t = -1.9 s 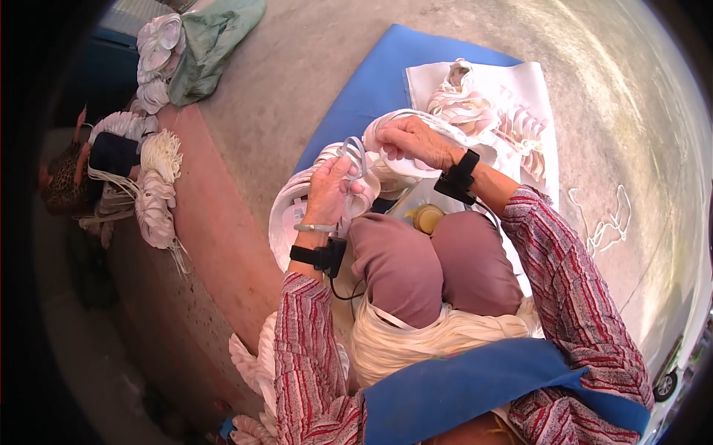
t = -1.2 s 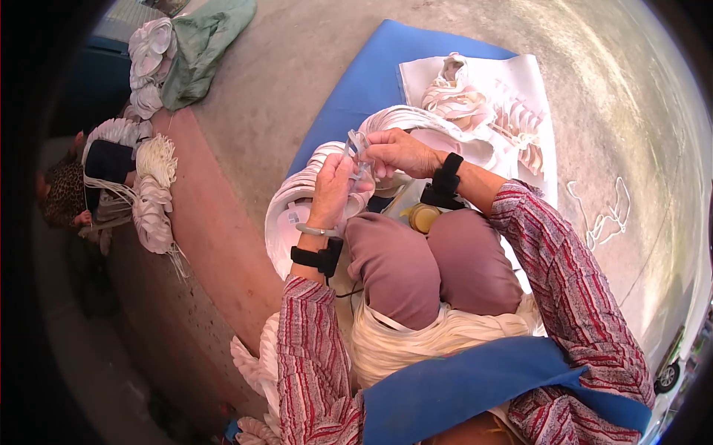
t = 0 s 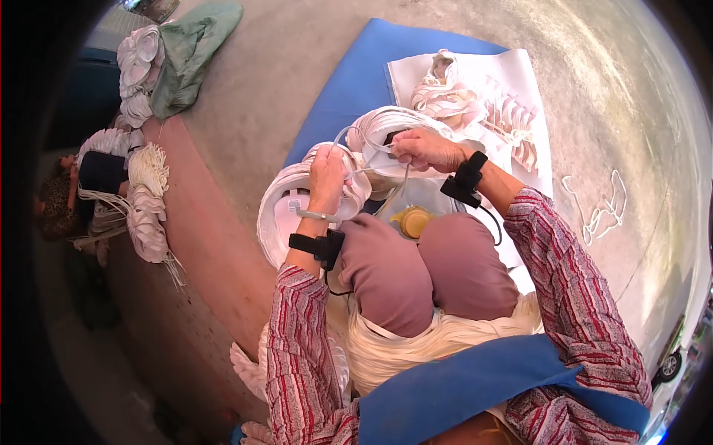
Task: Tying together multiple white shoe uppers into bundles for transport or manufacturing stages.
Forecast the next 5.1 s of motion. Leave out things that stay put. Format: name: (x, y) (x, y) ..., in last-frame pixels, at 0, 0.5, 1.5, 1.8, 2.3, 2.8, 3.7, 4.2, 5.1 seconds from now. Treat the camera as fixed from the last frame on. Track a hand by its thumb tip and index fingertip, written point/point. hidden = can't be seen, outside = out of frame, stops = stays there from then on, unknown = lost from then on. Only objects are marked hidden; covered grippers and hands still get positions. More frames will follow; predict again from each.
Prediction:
grey tie string: (365, 150) (365, 154) (351, 166) (349, 164) (349, 172) (351, 175) (354, 173) (353, 172) (348, 186)
left hand: (332, 148)/(341, 155) (374, 173)/(359, 173) (348, 164)/(355, 176) (346, 157)/(350, 162) (343, 167)/(341, 167) (351, 175)/(342, 172) (349, 173)/(346, 170) (352, 173)/(342, 172) (331, 195)/(332, 202)
right hand: (397, 147)/(401, 154) (363, 133)/(355, 135) (356, 171)/(358, 160) (351, 177)/(364, 169) (354, 174)/(353, 171) (356, 169)/(357, 170) (355, 167)/(356, 175) (354, 165)/(357, 171) (373, 173)/(378, 171)

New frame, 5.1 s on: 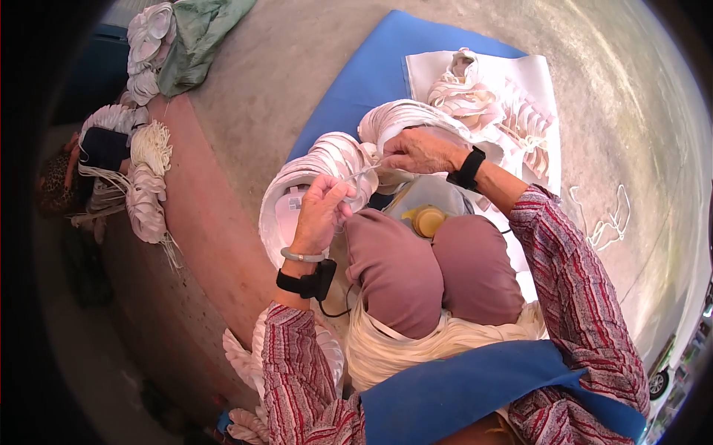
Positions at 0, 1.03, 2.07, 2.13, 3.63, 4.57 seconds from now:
stack of pink and white shoe uppers: (306, 184) (306, 184) (307, 204) (303, 200) (354, 118) (355, 126)
left hand: (345, 181)/(345, 189) (352, 207)/(356, 216) (272, 232)/(290, 216) (262, 223)/(282, 203) (316, 121)/(335, 111) (314, 139)/(328, 142)
right hand: (390, 163)/(395, 161) (403, 165)/(413, 162) (411, 168)/(417, 168) (414, 160)/(422, 161) (379, 131)/(381, 121) (381, 153)/(381, 134)

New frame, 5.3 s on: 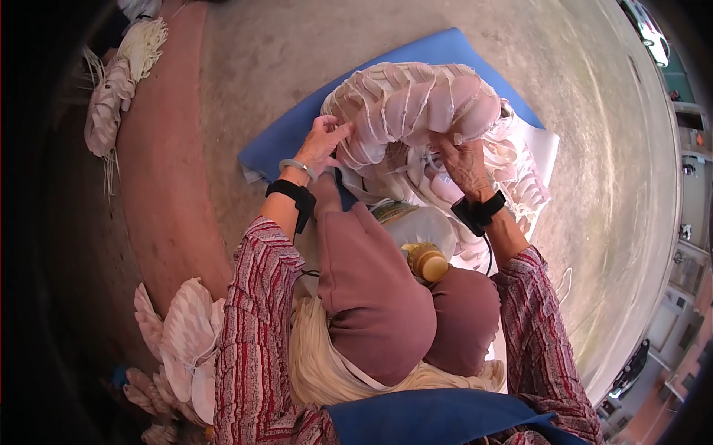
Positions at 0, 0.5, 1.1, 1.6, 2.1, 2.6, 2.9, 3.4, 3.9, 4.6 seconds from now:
stack of pink and white shoe uppers: (407, 108) (410, 95) (433, 63) (523, 364) (496, 217) (431, 154) (410, 149) (475, 228) (469, 278) (395, 311)
stack of pink and white shoe uppers: (396, 178) (396, 178) (406, 187) (478, 385) hidden hidden hidden (232, 301) (260, 330) (341, 264)
left hand: (353, 122)/(334, 120) (345, 113)/(338, 120) (234, 78)/(259, 84) outside/(209, 376) (274, 307)/(233, 225) (247, 257)/(258, 226) (320, 293)/(280, 232) (348, 402)/(321, 372) (323, 379)/(297, 346) unknown
right hand: (432, 136)/(432, 132) (432, 99)/(431, 96) (532, 78)/(503, 55) (643, 265)/(625, 237) (600, 231)/(580, 206) (553, 165)/(513, 119) (519, 147)/(492, 124) (566, 162)/(539, 136) (575, 186)/(550, 156) (552, 214)/(502, 178)

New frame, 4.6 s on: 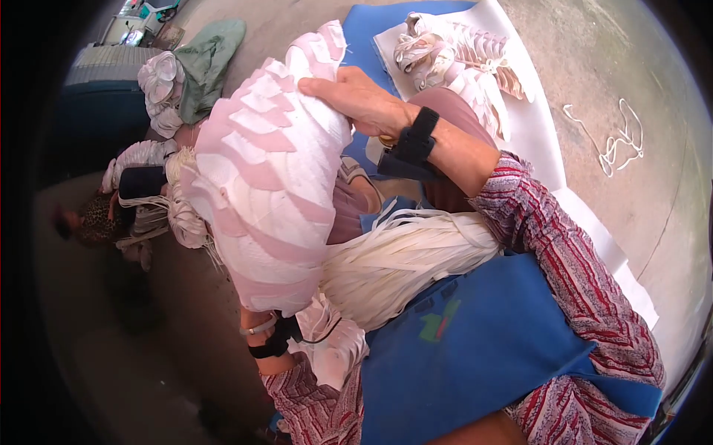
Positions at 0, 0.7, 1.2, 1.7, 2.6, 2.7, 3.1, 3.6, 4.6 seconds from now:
stack of pink and white shoe uppers: (271, 172) (250, 234) (223, 250) (290, 215) (368, 186) (373, 177) (378, 166) (379, 169) (363, 177)
stack of pink and white shoe uppers: (270, 171) (287, 137) (303, 160) (299, 184) (293, 232) stops
right hand: (302, 84)/(300, 92) (253, 174)/(271, 170) (268, 288)/(234, 238) (301, 155)/(297, 158) (394, 105)/(383, 104) (398, 109)/(393, 103) (403, 103)/(397, 95) (376, 250)/(338, 214) (382, 197)/(358, 157)

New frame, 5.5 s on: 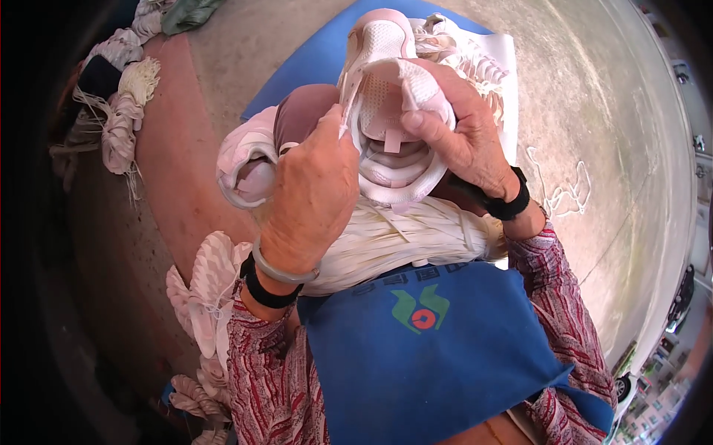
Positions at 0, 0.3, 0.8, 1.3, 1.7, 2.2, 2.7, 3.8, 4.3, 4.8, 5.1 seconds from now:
stack of pink and white shoe uppers: (392, 111) (389, 108) (379, 121) (379, 123) (376, 125) (358, 123) (385, 121) (363, 114) (365, 117) (382, 121) (378, 119)
left hand: (347, 135)/(343, 108) (330, 125)/(324, 101) (365, 156)/(338, 117) (338, 144)/(326, 118) (328, 152)/(313, 156) (328, 170)/(315, 152) (359, 177)/(359, 121) (329, 151)/(318, 159) (354, 155)/(342, 151) (369, 185)/(384, 120) (362, 176)/(365, 119)
right hand: (402, 127)/(402, 72) (405, 93)/(402, 55) (380, 112)/(378, 72) (412, 173)/(391, 104) (394, 179)/(387, 120) (377, 187)/(355, 140) (441, 157)/(430, 123) (360, 191)/(344, 129) (384, 162)/(375, 121) (426, 137)/(426, 118) (431, 129)/(430, 116)

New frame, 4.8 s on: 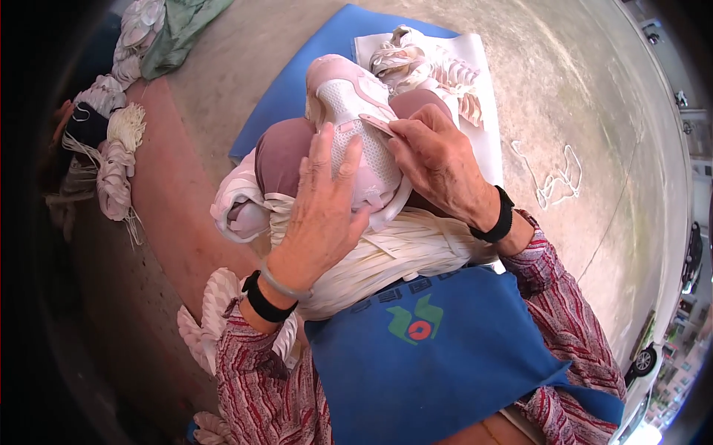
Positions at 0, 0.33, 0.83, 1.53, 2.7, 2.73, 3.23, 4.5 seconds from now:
stack of pink and white shoe uppers: (356, 139) (352, 138) (344, 130) (368, 115) (362, 140) stops
left hand: (354, 201)/(356, 137) (346, 193)/(339, 140) (373, 196)/(379, 145) (379, 206)/(384, 165) (313, 157)/(317, 119) (311, 156)/(322, 122) (470, 266)/(487, 225) (463, 267)/(484, 223)
right hand: (399, 147)/(396, 129) (402, 138)/(398, 126) (393, 138)/(390, 124) (398, 183)/(390, 154) (513, 184)/(506, 179) (515, 187)/(510, 183) (514, 229)/(509, 220) (499, 229)/(494, 223)

